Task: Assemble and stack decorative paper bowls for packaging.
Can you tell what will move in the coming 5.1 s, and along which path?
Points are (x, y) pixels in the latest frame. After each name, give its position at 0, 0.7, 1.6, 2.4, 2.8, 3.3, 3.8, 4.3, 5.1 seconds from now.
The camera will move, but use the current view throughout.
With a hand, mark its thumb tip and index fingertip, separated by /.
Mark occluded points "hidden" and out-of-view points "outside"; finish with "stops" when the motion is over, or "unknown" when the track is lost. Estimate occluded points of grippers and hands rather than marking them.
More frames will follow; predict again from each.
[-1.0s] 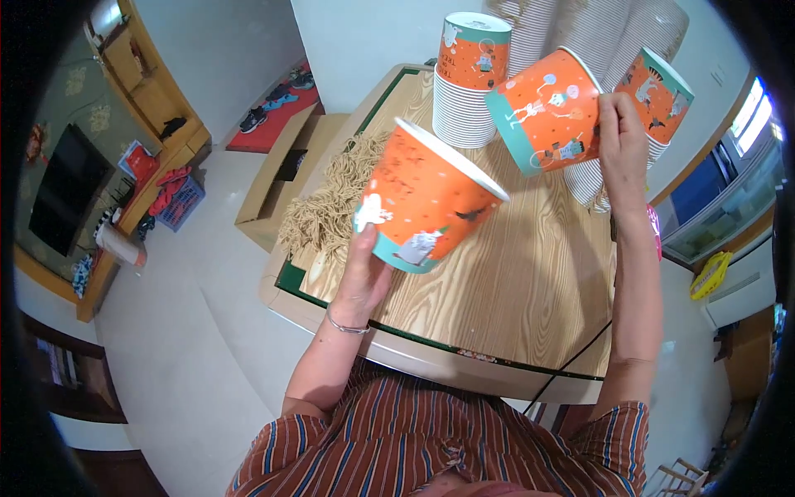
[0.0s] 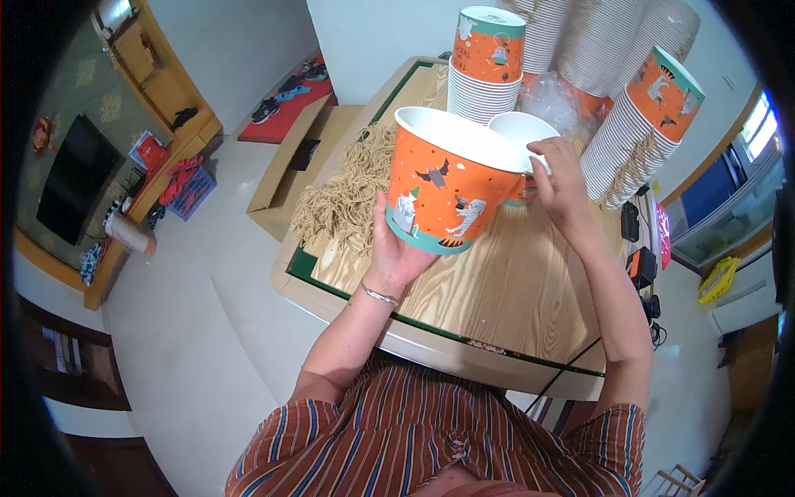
orange patterned paper bowl: (455, 181) (464, 175) (508, 212) (530, 205) (517, 211) (525, 213) (517, 219) stops
left hand: (378, 188)/(430, 171) (443, 217)/(392, 166) (454, 271)/(409, 209) (420, 228)/(416, 205) (429, 228)/(431, 207) (442, 238)/(440, 209) (350, 232)/(351, 222) (335, 255)/(335, 250) (370, 256)/(364, 250)
right hand: (535, 165)/(534, 150) (562, 163)/(556, 158) (559, 214)/(553, 217) (571, 192)/(564, 196) (572, 194)/(565, 199) (487, 237)/(500, 233) (546, 270)/(543, 248) (521, 259)/(521, 251) (459, 300)/(456, 291)

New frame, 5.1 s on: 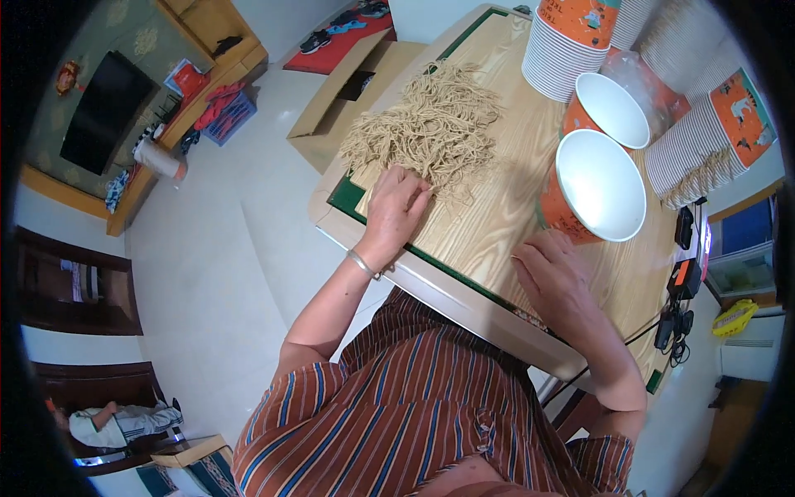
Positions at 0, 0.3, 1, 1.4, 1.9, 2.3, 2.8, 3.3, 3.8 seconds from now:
piece of tan twine: hidden hidden (437, 207) (438, 198) (436, 195) (435, 219) (421, 191) (355, 196) (451, 199)
left hand: (428, 196)/(423, 189) (428, 208)/(426, 200) (421, 207)/(422, 201) (431, 169)/(426, 163) (427, 182)/(422, 179) (429, 224)/(425, 218) (393, 184)/(395, 186) (313, 133)/(318, 137) (436, 227)/(435, 224)
right hand: (522, 264)/(522, 254) (477, 239)/(476, 220) (451, 216)/(456, 213) (448, 223)/(452, 216) (458, 205)/(460, 193) (442, 231)/(428, 206) (455, 201)/(455, 197) (466, 183)/(466, 174) (461, 154)/(440, 160)

